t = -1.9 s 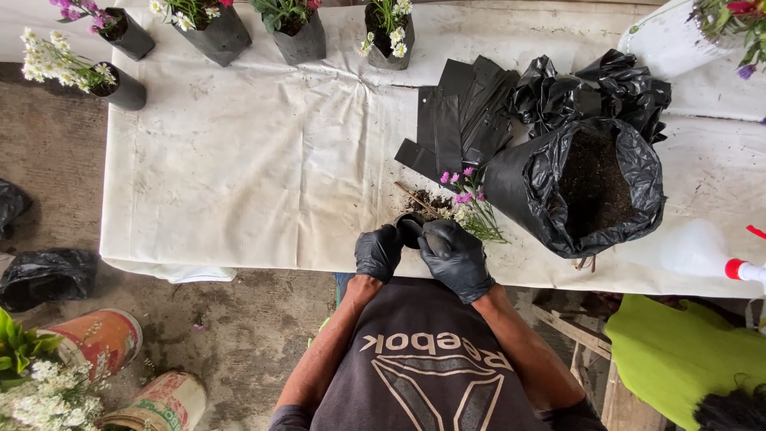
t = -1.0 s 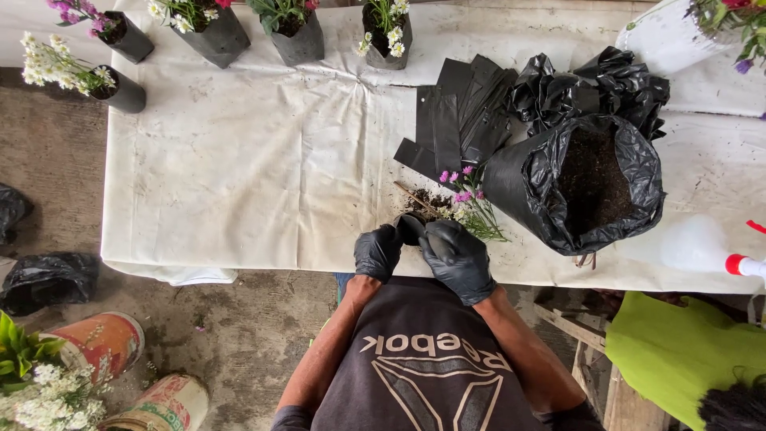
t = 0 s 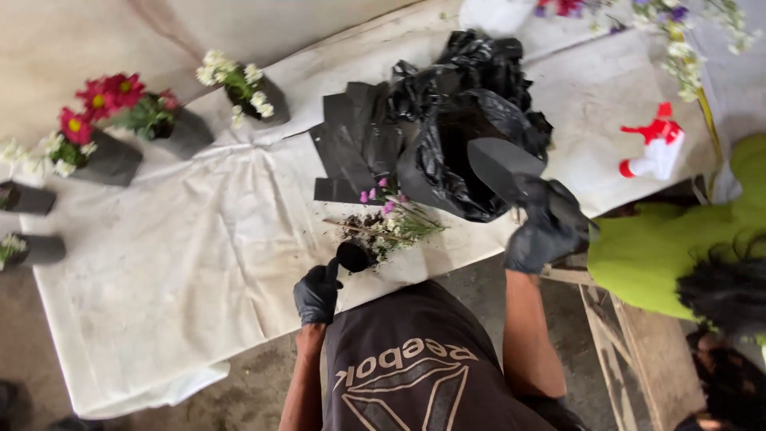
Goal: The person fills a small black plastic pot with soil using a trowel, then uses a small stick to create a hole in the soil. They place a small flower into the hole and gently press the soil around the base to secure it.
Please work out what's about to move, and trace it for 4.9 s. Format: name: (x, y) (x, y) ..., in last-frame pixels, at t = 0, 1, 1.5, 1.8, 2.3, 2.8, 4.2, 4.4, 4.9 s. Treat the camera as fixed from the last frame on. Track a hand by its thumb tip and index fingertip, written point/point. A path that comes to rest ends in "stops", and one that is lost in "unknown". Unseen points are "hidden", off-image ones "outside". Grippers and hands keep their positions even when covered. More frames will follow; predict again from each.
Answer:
black garden trowel: (527, 186) (512, 174) (507, 164) (516, 169) (516, 175) (522, 171) (396, 228) (393, 229) (367, 244)
left hand: (337, 261)/(336, 279) (336, 268)/(336, 286) (334, 274)/(337, 289) (332, 270)/(333, 283) (333, 267)/(335, 278) (333, 263)/(335, 273) (345, 251)/(345, 268) stops
right hand: (530, 186)/(535, 190) (502, 168)/(510, 169) (493, 164)/(504, 160) (501, 161)/(519, 161) (516, 174)/(529, 169) (526, 168)/(531, 171) (403, 221)/(408, 214) (391, 224)/(395, 215) (366, 245)/(368, 241)

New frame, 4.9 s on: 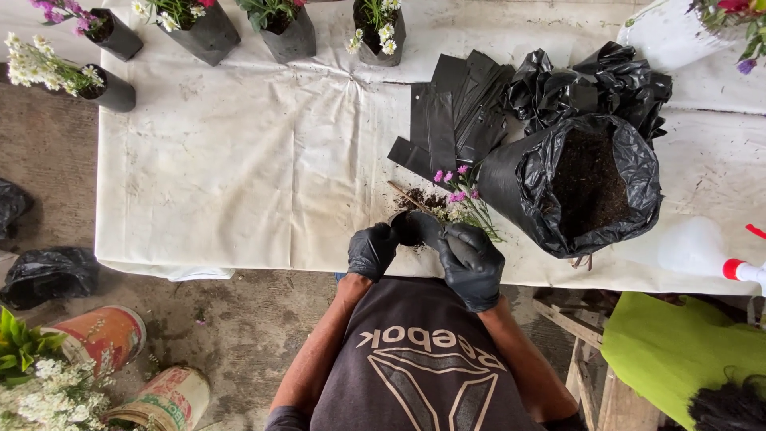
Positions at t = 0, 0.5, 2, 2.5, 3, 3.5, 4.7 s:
black garden trowel: (440, 236) (431, 238) (421, 241) (422, 243) (420, 242) (425, 240) (623, 216)
left hand: (395, 230)/(389, 241) (393, 228)/(388, 238) (392, 229)/(386, 238) (392, 229)/(386, 238) (393, 228)/(387, 237) (396, 228)/(386, 237) (413, 222)/(405, 211)
right hand: (439, 236)/(444, 234) (427, 237)/(433, 236) (416, 242)/(421, 236) (416, 249)/(421, 240) (413, 241)/(418, 237) (419, 241)/(424, 241) (620, 208)/(634, 211)

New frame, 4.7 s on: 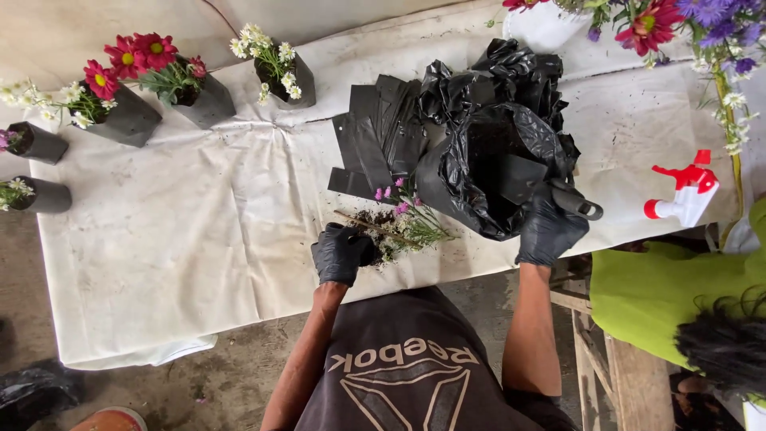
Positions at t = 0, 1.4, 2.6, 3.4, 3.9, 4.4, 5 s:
black garden trowel: (540, 187) (541, 191) (412, 241) (382, 256) (381, 255) (370, 258) (368, 258)
left hand: (367, 242)/(358, 233) (369, 239)/(366, 227) (350, 251)/(342, 235) (354, 252)/(342, 238) (351, 246)/(346, 238) (352, 247)/(348, 243) (346, 249)/(345, 245)
right hand: (535, 181)/(547, 180) (546, 188)/(550, 191) (415, 237)/(421, 227) (372, 255)/(377, 255) (380, 254)/(382, 250) (367, 257)/(368, 253) (362, 259)/(367, 259)

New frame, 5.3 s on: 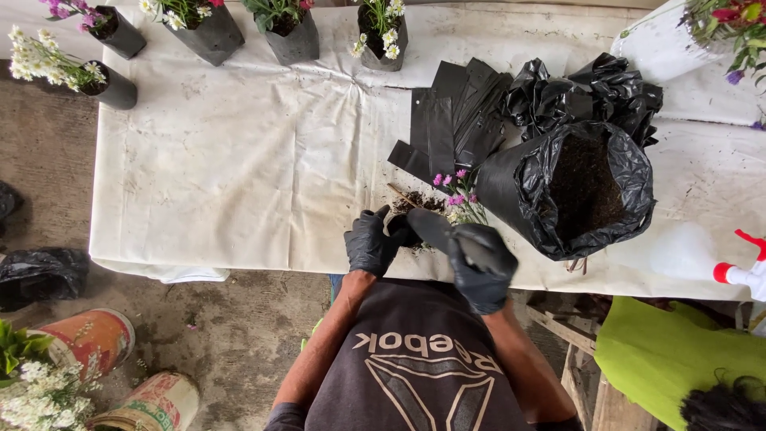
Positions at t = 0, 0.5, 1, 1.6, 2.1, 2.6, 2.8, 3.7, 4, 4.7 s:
black garden trowel: (452, 239) (635, 240) (629, 206) (636, 236) (607, 217) (627, 225) (637, 236) (484, 246) (470, 239) (452, 240)
left hand: (405, 229)/(388, 208) (411, 223)/(411, 212) (409, 218)/(408, 213) (406, 219)/(401, 209) (401, 224)/(396, 214) (401, 228)/(394, 213) (399, 230)/(391, 214) (412, 227)/(405, 210) (406, 230)/(403, 210) (402, 230)/(392, 215)
right hand: (446, 238)/(454, 237) (663, 295)/(662, 258) (622, 205)/(635, 210) (637, 235)/(649, 238) (603, 215)/(613, 217) (638, 221)/(642, 232) (652, 249)/(653, 247) (493, 244)/(501, 239) (470, 235)/(480, 228) (445, 243)/(452, 242)

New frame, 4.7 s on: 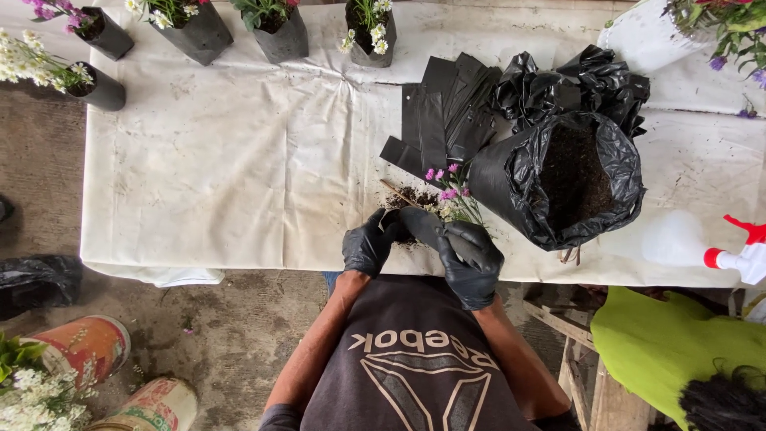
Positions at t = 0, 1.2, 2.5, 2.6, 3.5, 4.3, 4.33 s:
black garden trowel: (440, 232) (424, 234) (622, 237) (632, 227) (597, 205) (594, 224) (587, 226)
right hand: (434, 235)/(440, 234) (417, 230)/(421, 231) (633, 249)/(613, 250) (643, 235)/(631, 238) (596, 203)/(606, 203) (584, 237)/(602, 236) (578, 238)/(597, 236)

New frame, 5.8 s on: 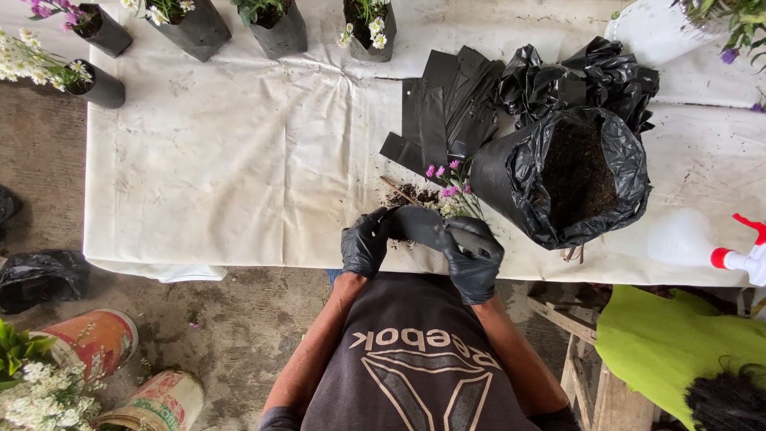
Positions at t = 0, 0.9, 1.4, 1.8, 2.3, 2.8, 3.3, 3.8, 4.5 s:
black garden trowel: (440, 231) (531, 233) (623, 221) (605, 216) (609, 214) (607, 213) (608, 213) (606, 213) (527, 235)
left hand: (389, 219)/(385, 208) (394, 222)/(384, 211) (397, 225)/(385, 209) (396, 227)/(383, 207) (398, 229)/(397, 226) (399, 233)/(395, 227) (399, 234)/(395, 224) (393, 231)/(394, 217) (314, 273)/(314, 277)
right hand: (433, 228)/(443, 229) (532, 238)/(561, 242) (627, 230)/(629, 223) (605, 212)/(615, 223) (621, 215)/(624, 223) (617, 218)/(621, 221) (618, 221)/(624, 220) (615, 222)/(624, 217) (544, 235)/(553, 225)

